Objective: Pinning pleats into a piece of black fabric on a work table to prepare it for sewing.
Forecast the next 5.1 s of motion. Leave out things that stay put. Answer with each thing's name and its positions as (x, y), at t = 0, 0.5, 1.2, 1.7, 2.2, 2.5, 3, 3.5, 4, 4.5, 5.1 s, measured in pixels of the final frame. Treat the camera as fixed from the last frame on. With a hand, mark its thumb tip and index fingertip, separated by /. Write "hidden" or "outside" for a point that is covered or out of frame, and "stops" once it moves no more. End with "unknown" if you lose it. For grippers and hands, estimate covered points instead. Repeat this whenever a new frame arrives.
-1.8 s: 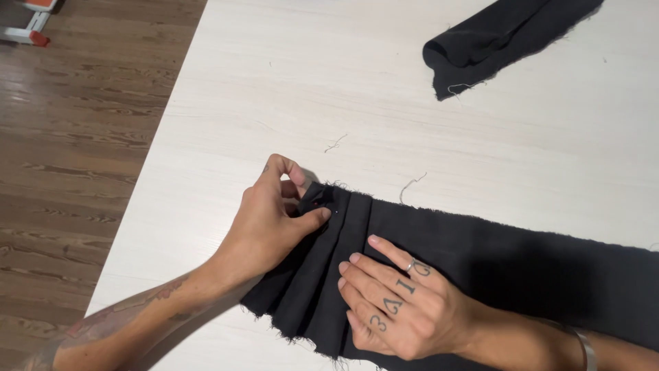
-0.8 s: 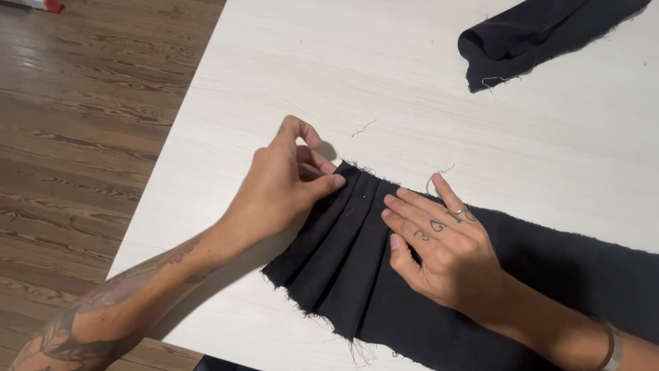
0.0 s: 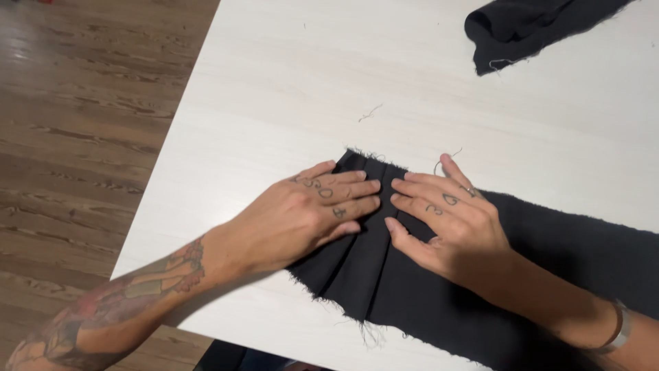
large black pleated fabric panel: (507, 276) (506, 275) (494, 281) (483, 283) stops
left hand: (357, 230)/(378, 200) (350, 229)/(365, 208) (353, 235)/(385, 209) (349, 238)/(387, 217) (336, 230)/(378, 209) (336, 232)/(381, 212) (343, 235)/(381, 216) (341, 235)/(376, 217) (346, 237)/(383, 218) (339, 232)/(381, 213) (338, 231)/(380, 213)
right hand: (386, 219)/(394, 205) (385, 220)/(393, 206) (402, 206)/(404, 196) outside outside outside outside outside outside outside outside

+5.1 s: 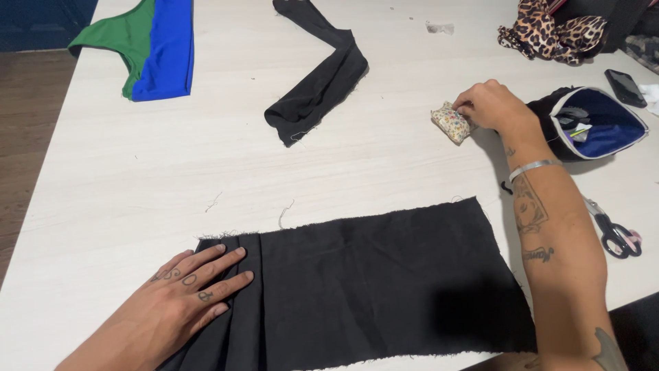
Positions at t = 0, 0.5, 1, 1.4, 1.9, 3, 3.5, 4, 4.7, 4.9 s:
large black pleated fabric panel: (362, 290) (362, 290) (362, 290) (362, 290) (362, 290) (374, 278) stops
white-headed sewing pin: hidden hidden hidden (456, 105) (438, 85) (245, 235) (241, 243) (240, 253) (238, 255) (243, 256)
right hand: (464, 107)/(456, 110) (472, 105)/(466, 116) (465, 109)/(468, 109) (461, 103)/(465, 104) (446, 77)/(446, 88) (260, 234)/(269, 243) (253, 243)/(265, 255) (251, 249)/(267, 262) (265, 248)/(250, 247) (256, 243)/(246, 231)

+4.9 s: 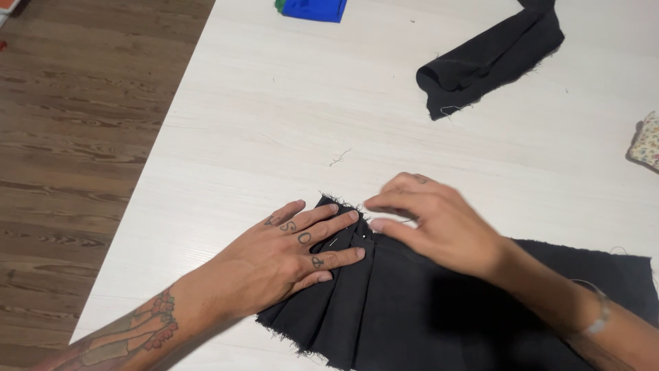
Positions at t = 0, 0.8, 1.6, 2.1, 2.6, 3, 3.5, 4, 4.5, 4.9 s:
large black pleated fabric panel: (476, 307) (466, 305) (467, 312) (458, 311) (467, 318) (461, 313) (463, 310) (432, 302) stops
left hand: (328, 276)/(361, 252) (321, 278)/(354, 238) (354, 311)/(381, 247) (340, 189)/(353, 156) (363, 248)/(352, 219) (354, 265)/(353, 245) (340, 238)/(335, 235) (313, 231)/(305, 235) (328, 234)/(331, 229) (316, 222)/(319, 227)
right hand: (373, 224)/(361, 204) (383, 294)/(369, 225) (490, 329)/(492, 260) (415, 174)/(407, 156) (407, 320)/(390, 283) (405, 326)/(388, 264) (398, 343)/(387, 274) (368, 356)/(341, 281) (370, 365)/(342, 279) outside/(339, 339)

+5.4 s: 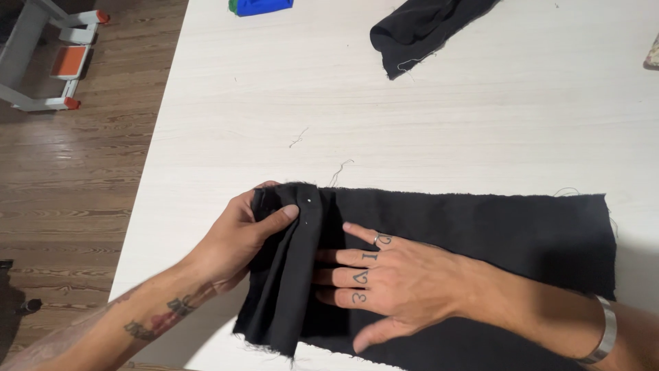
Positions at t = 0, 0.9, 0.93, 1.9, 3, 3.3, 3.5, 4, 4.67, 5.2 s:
large black pleated fabric panel: (427, 273) (430, 277) (430, 276) (422, 276) (423, 274) (422, 275) (420, 275) (415, 278) stops
left hand: (296, 207)/(300, 207) (316, 210)/(317, 203) (315, 211)/(317, 204) (302, 194)/(305, 204) (317, 209)/(316, 203) (320, 211)/(316, 210) (318, 211)/(316, 211) (269, 190)/(264, 185) outside/(306, 331) (325, 365)/(312, 328)
right hand: (355, 352)/(338, 297) (374, 212)/(371, 220) (373, 214)/(370, 222) (340, 274)/(337, 245) (344, 267)/(333, 245) (343, 262)/(334, 235) (340, 278)/(317, 227) (344, 283)/(317, 229) stops

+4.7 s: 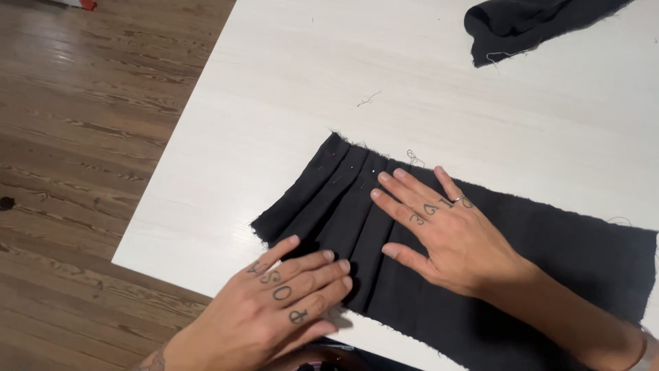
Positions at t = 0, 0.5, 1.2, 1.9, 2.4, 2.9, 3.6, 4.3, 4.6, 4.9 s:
left hand: (340, 325)/(351, 282) (361, 319)/(357, 281) (352, 320)/(363, 306) (338, 295)/(349, 250) (350, 228)/(364, 206) (359, 245)/(391, 207) (360, 246)/(395, 217) (345, 240)/(388, 210) (348, 242)/(393, 212) (359, 245)/(395, 218)
right hand: (386, 249)/(374, 190) (387, 251)/(374, 191) (391, 242)/(375, 191) (387, 245)/(373, 192) (420, 200)/(414, 179) (412, 209)/(401, 186) unknown

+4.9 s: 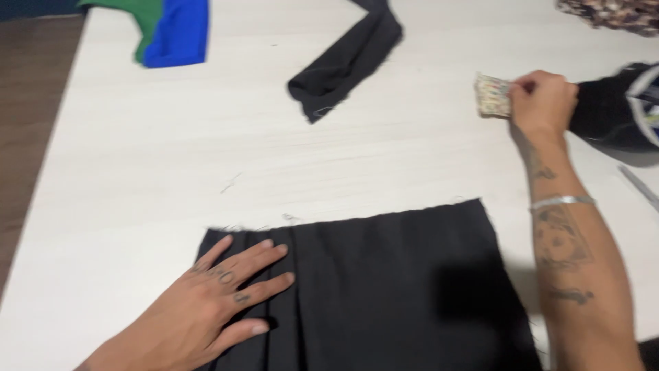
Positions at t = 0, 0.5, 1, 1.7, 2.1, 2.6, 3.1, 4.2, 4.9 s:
floral pincushion: (496, 97) (461, 104) stops
dark-headed sewing pin: (511, 86) (423, 146) (289, 239) (284, 237) (285, 243) (289, 248) (282, 253) (281, 257) hidden
left hand: (268, 322)/(293, 277) (257, 324)/(284, 277) (260, 325)/(286, 276) (264, 323)/(288, 275) (263, 323)/(287, 274) (264, 307)/(279, 273) (258, 306)/(278, 272) (252, 331)/(272, 294) (242, 365)/(280, 342)
right hand: (518, 86)/(514, 82) (436, 113)/(434, 115) (294, 227)/(294, 231) (287, 232)/(287, 235) (286, 239)/(286, 245) (286, 240)/(291, 251) (288, 255)/(273, 245) (297, 243)/(271, 229) (300, 262)/(261, 242)

